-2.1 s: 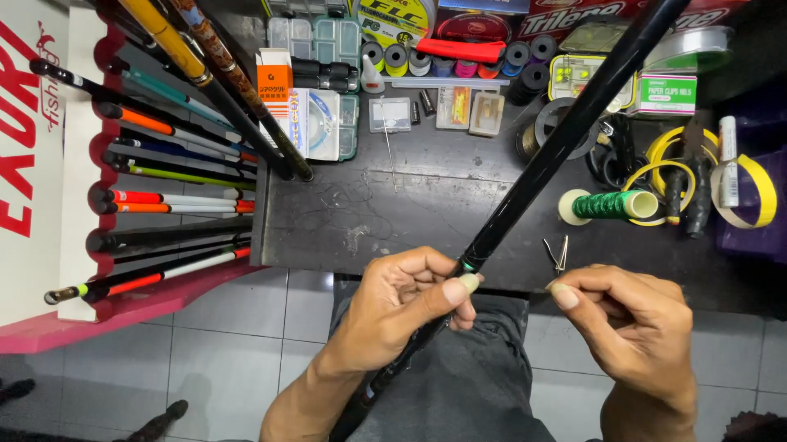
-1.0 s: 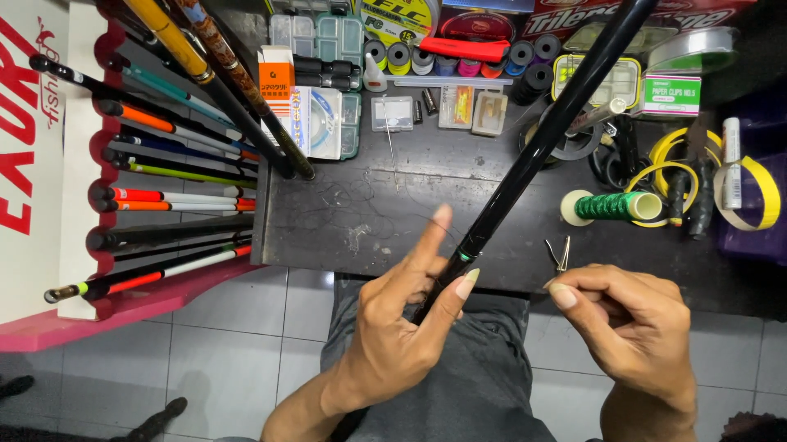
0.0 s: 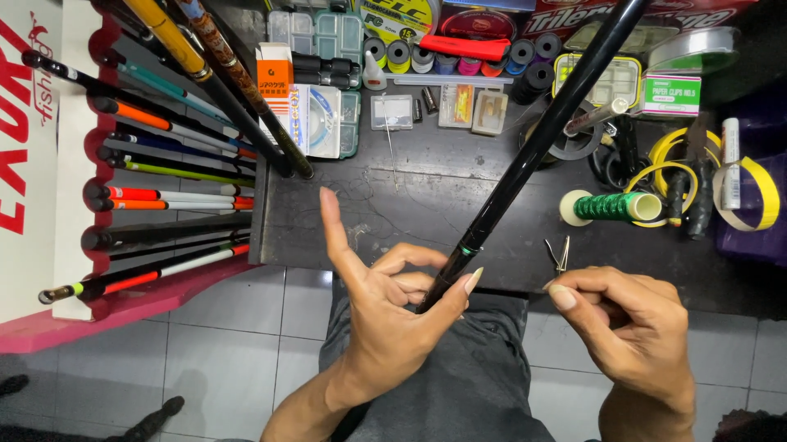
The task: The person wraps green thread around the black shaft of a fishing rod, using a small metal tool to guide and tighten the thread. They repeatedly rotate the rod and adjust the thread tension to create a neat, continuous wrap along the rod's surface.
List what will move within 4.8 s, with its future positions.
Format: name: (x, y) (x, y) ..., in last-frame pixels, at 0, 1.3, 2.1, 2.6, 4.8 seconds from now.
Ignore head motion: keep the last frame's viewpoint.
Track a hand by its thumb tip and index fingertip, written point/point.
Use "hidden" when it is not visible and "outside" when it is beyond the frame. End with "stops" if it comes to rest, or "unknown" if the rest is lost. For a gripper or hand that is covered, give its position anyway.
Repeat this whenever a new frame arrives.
black fishing rod: (503, 195) (523, 213) (521, 211) (498, 201) (429, 190)
strand of green thread: (467, 250) (481, 273) (514, 271) (500, 271) (426, 259)
left hand: (472, 281)/(330, 197) (471, 293)/(471, 267) (471, 291)/(468, 265) (455, 281)/(447, 255) (407, 276)/(393, 258)
right hand: (557, 292)/(555, 293) (485, 290)/(475, 296) (562, 239)/(549, 240) (557, 290)/(550, 270) (675, 246)/(668, 224)

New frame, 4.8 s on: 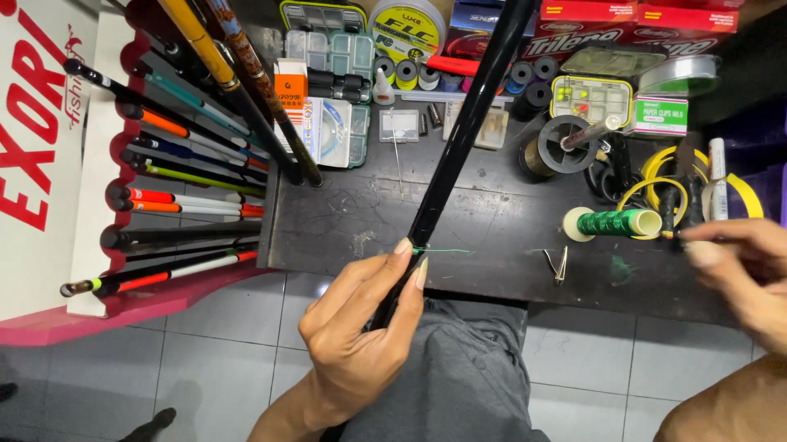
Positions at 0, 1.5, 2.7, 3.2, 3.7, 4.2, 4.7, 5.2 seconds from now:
black fishing rod: (441, 187) (475, 212) (475, 218) (480, 222) (488, 211) stops
strand of green thread: (438, 250) (436, 271) (436, 276) (440, 275) (449, 266) stops
left hand: (420, 268)/(408, 248) (439, 295)/(422, 260) (443, 311)/(423, 284) (445, 310)/(432, 281) (457, 308)/(447, 281) (453, 295)/(428, 240) (447, 291)/(459, 243) (447, 288)/(451, 234)
right hand: (667, 250)/(660, 230) (589, 300)/(589, 300) (598, 298)/(593, 295) (592, 298)/(590, 294) (579, 300)/(576, 298) (580, 300)/(577, 298) (577, 302)/(574, 301) (574, 303)/(570, 301)

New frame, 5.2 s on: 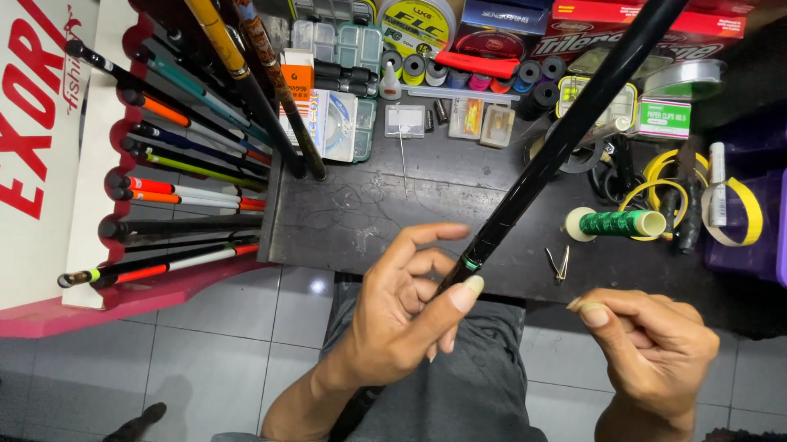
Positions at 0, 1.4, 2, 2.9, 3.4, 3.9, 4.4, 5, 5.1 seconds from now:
black fishing rod: (510, 211) (499, 203) (496, 206) (488, 204) (501, 207) (513, 217) (519, 225) (522, 219) (525, 222)
strand of green thread: (471, 265) (478, 282) (503, 300) (488, 274) (465, 259) (472, 269) (478, 276) (479, 271) (482, 277)
left hand: (465, 287)/(467, 232) (452, 254)/(447, 195) (456, 247)/(452, 193) (452, 243)/(456, 200) (478, 291)/(464, 259) (479, 291)/(471, 297) (467, 264)/(493, 299) (471, 259)/(484, 306) (476, 266)/(494, 300)
right hand: (585, 303)/(580, 301) (463, 282)/(446, 267) (552, 250)/(540, 249) (541, 306)/(520, 304) (541, 294)/(529, 299) (534, 288)/(527, 291) (531, 288)/(524, 294) (539, 309)/(533, 309) (542, 301)/(535, 300)

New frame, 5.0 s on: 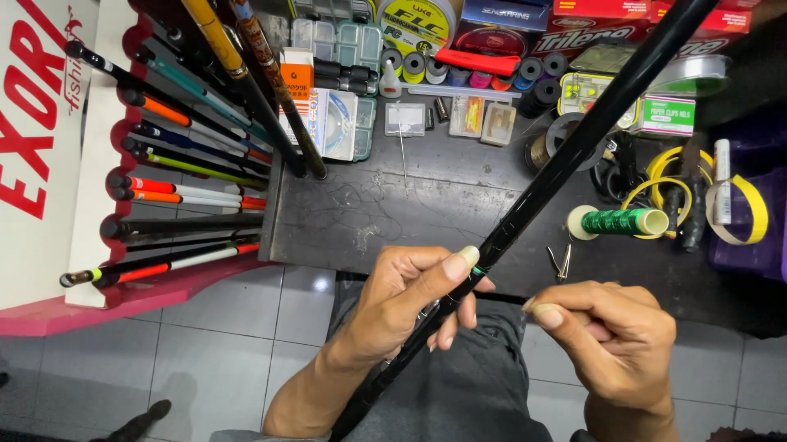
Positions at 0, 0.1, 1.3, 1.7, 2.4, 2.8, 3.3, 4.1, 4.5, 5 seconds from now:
black fishing rod: (520, 217) (523, 221) (485, 215) (503, 225) (514, 227) (513, 227) (515, 231) (523, 239) (434, 199) (460, 196)
left hand: (468, 258)/(482, 305) (474, 265)/(493, 299) (445, 274)/(455, 299) (455, 289)/(447, 324) (463, 289)/(460, 318) (463, 291)/(460, 320) (468, 293)/(461, 327) (470, 301)/(472, 332) (409, 262)/(426, 285) (426, 265)/(442, 288)
right hand: (538, 308)/(533, 308) (541, 300)/(535, 299) (523, 282)/(521, 293) (609, 262)/(599, 255) (641, 343)/(600, 242) (511, 282)/(496, 224) (710, 378)/(651, 249) (551, 297)/(463, 245) (557, 256)/(554, 273) (540, 228)/(537, 216)

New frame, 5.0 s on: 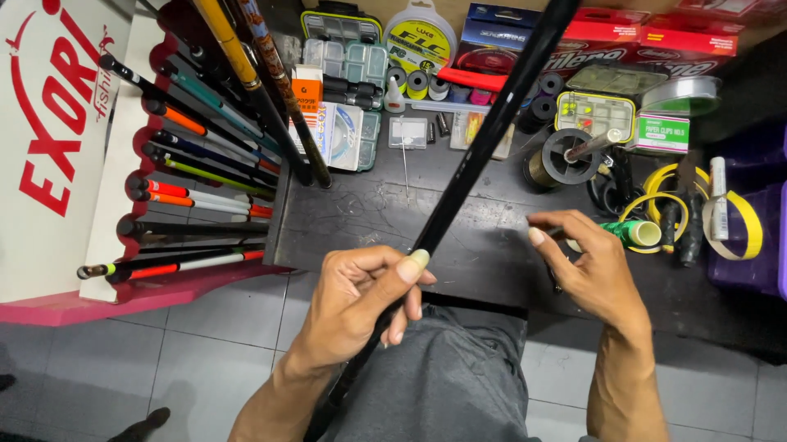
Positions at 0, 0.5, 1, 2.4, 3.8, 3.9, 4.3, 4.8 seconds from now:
black fishing rod: (451, 200) (509, 224) (480, 202) (494, 224) (488, 233) (489, 230) (504, 239) (506, 235)
left hand: (418, 263)/(434, 287) (462, 282)/(456, 322) (438, 255)/(452, 287) (457, 267)/(459, 299) (458, 312)/(436, 295) (455, 307)/(441, 303) (458, 322)/(459, 304) (456, 307)/(466, 317)
right hand: (534, 237)/(531, 226) (543, 282)/(428, 239) (482, 271)/(475, 270) (514, 322)/(519, 315) (548, 307)/(549, 304) stops

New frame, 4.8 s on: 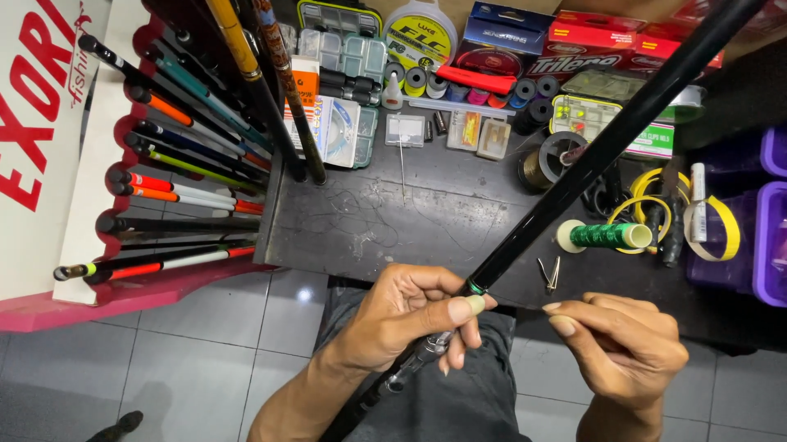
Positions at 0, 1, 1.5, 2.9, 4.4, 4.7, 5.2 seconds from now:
black fishing rod: (523, 237) (527, 242) (530, 237) (446, 219) (504, 252) (508, 247) (500, 245)
strand of green thread: (475, 287) (480, 292) (481, 286) (417, 284) hidden hidden (484, 288)
left hand: (472, 310)/(481, 319) (485, 323)/(472, 315) (483, 318)/(471, 271) (416, 296)/(404, 279) (458, 311)/(457, 298) (458, 303)/(462, 294) (453, 296)/(458, 288)
right hand: (554, 311)/(555, 308) (546, 312)/(546, 308) (545, 312)/(546, 309) (621, 321)/(656, 283) (534, 349)/(466, 234) (522, 309)/(466, 248) (506, 283)/(495, 285)

